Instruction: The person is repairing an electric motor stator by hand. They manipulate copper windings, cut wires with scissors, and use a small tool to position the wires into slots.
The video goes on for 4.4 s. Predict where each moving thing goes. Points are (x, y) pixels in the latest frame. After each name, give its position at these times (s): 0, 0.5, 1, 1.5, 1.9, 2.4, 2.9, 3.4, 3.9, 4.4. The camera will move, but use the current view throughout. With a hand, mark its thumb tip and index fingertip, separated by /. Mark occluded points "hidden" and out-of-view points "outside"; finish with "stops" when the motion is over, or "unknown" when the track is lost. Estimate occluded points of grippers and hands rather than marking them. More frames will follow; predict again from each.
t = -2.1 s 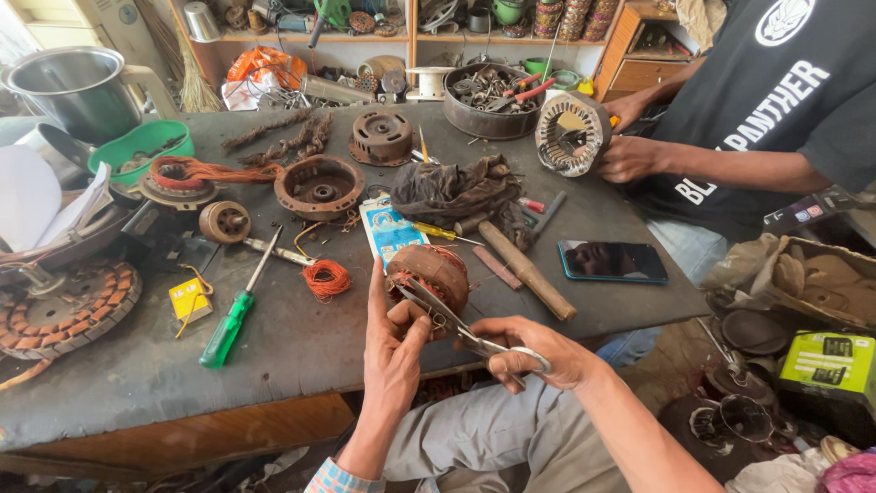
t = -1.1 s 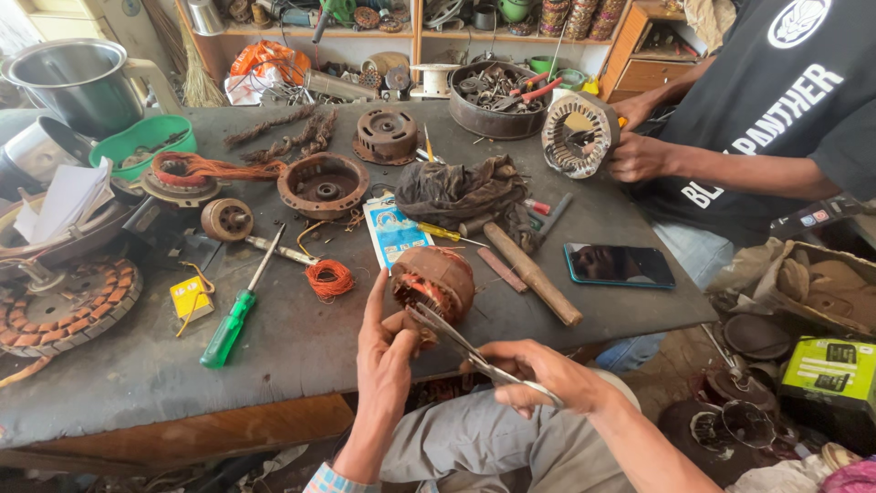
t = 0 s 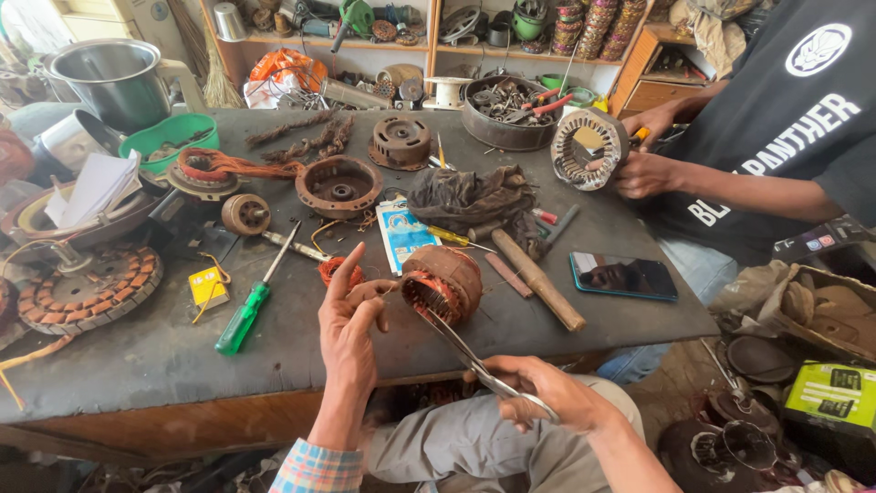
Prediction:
small rusty stator with copper windings: (441, 285) (441, 285) (441, 285) (441, 285) (444, 279) (419, 312) (407, 339) (414, 303) (411, 292) (408, 291)
large metal scissors: (482, 370) (442, 327) (442, 332) (478, 415) (560, 389) (528, 312) (503, 283) stops
left hand: (378, 303)/(360, 250) (376, 310)/(354, 255) (355, 308)/(338, 258) (361, 280)/(336, 235) (469, 304)/(404, 224) (435, 350)/(356, 271) (419, 375)/(354, 301) (427, 343)/(358, 263) (419, 336)/(355, 260) (416, 330)/(354, 259)
right hand: (501, 412)/(470, 379) (455, 345)/(427, 339) (445, 353)/(423, 337) (486, 461)/(468, 407) (552, 431)/(557, 377) (542, 351)/(539, 309) (464, 360)/(467, 312) (451, 325)/(456, 285) (420, 320)/(423, 301) (424, 314)/(419, 302)

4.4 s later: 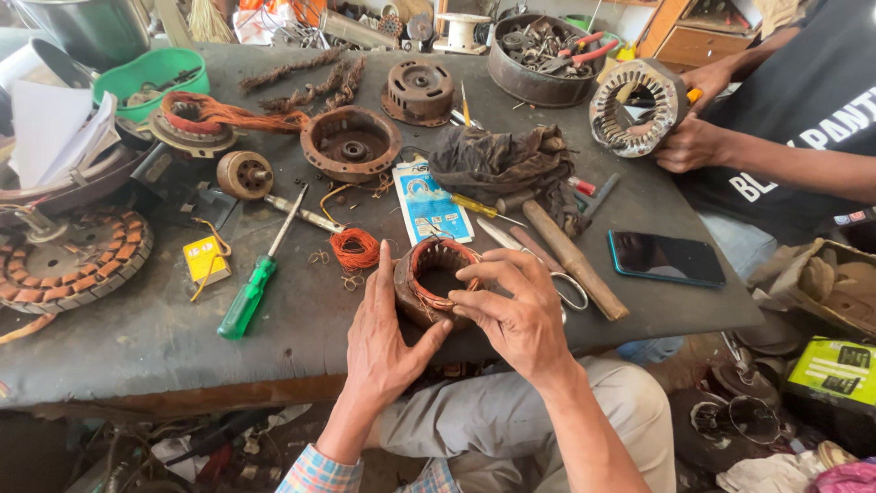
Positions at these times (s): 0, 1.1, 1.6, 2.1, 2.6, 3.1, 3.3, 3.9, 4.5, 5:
left hand: (446, 323)/(377, 242) (407, 292)/(354, 235) (408, 302)/(358, 252) (428, 307)/(412, 274) (420, 331)/(365, 287) (415, 337)/(391, 305) (416, 342)/(392, 306) (446, 345)/(378, 290) (460, 330)/(379, 232) (447, 329)/(394, 208)
right hand: (459, 309)/(454, 297) (529, 330)/(533, 310) (424, 314)/(422, 280) (430, 324)/(425, 283) (433, 331)/(436, 317) (453, 312)/(460, 307) (459, 315)/(466, 309) (567, 349)/(569, 329) (515, 275)/(522, 264) (556, 258)/(567, 249)

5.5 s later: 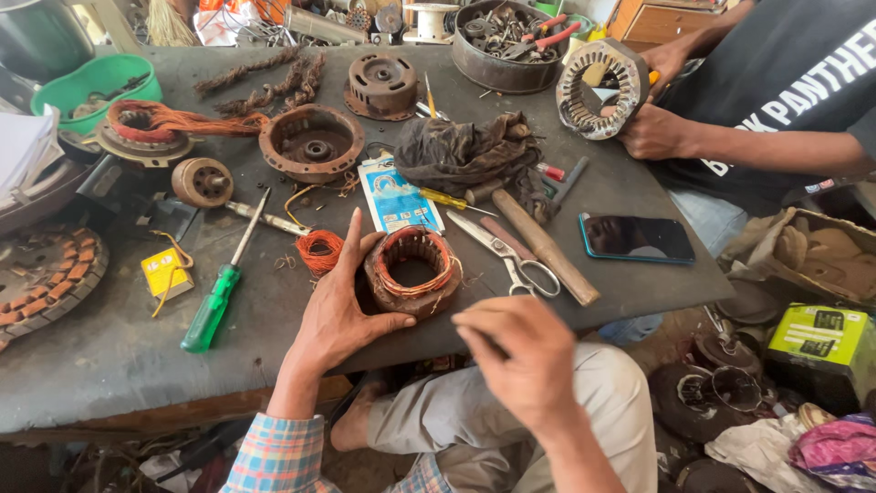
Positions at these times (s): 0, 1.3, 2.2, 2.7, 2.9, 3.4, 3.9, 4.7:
left hand: (413, 325)/(350, 206) (417, 326)/(356, 209) (414, 326)/(353, 209) (417, 328)/(355, 210) (416, 328)/(354, 210) (415, 327)/(352, 210) (388, 287)/(352, 202) (359, 328)/(310, 272)
right hand: (465, 327)/(468, 317) (471, 309)/(481, 304) (468, 329)/(489, 318) (463, 316)/(473, 286) (464, 314)/(477, 282) (465, 323)/(484, 273) (578, 363)/(600, 331) (564, 367)/(570, 344)

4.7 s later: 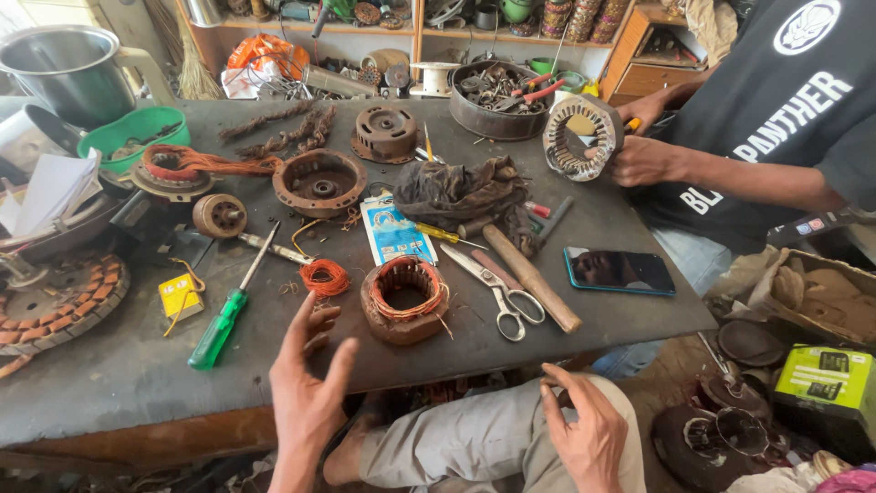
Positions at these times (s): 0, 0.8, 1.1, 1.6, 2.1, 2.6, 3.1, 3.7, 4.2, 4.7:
small rusty stator with copper windings: (405, 300) (415, 311) (422, 313) (425, 315) (427, 315) (418, 310) (420, 308) (419, 314) stops
left hand: (353, 343)/(312, 292) (411, 354)/(365, 241) (416, 348)/(368, 260) (419, 354)/(341, 276) (421, 353)/(344, 272) (422, 347)/(341, 267) (426, 345)/(338, 265) (420, 352)/(342, 269) (422, 349)/(327, 273) (418, 348)/(339, 277)
right hand: (545, 387)/(550, 364) (567, 429)/(567, 409) (560, 438)/(562, 420) (546, 438)/(544, 420) (434, 286)/(433, 266) (395, 282)/(393, 269) (400, 277)/(399, 265) (397, 281)/(396, 271) (397, 275)/(398, 266) (399, 277)/(390, 272)

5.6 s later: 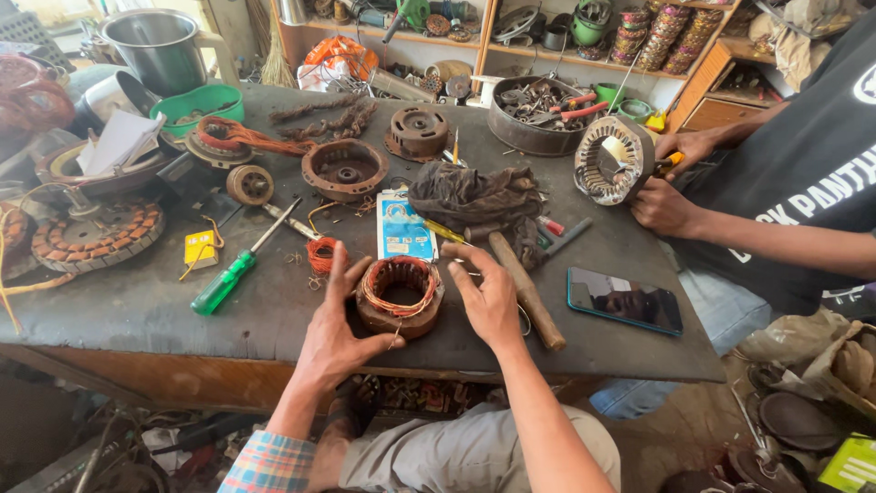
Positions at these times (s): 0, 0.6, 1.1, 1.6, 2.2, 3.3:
left hand: (400, 344)/(332, 241) (405, 343)/(356, 226) (405, 345)/(358, 230) (406, 343)/(342, 246) (403, 343)/(341, 246) (399, 346)/(342, 257)
right hand: (452, 262)/(446, 244) (455, 258)/(440, 248) (467, 280)/(470, 264) (483, 320)/(491, 312) (493, 267)/(490, 247) (488, 402)/(487, 368)

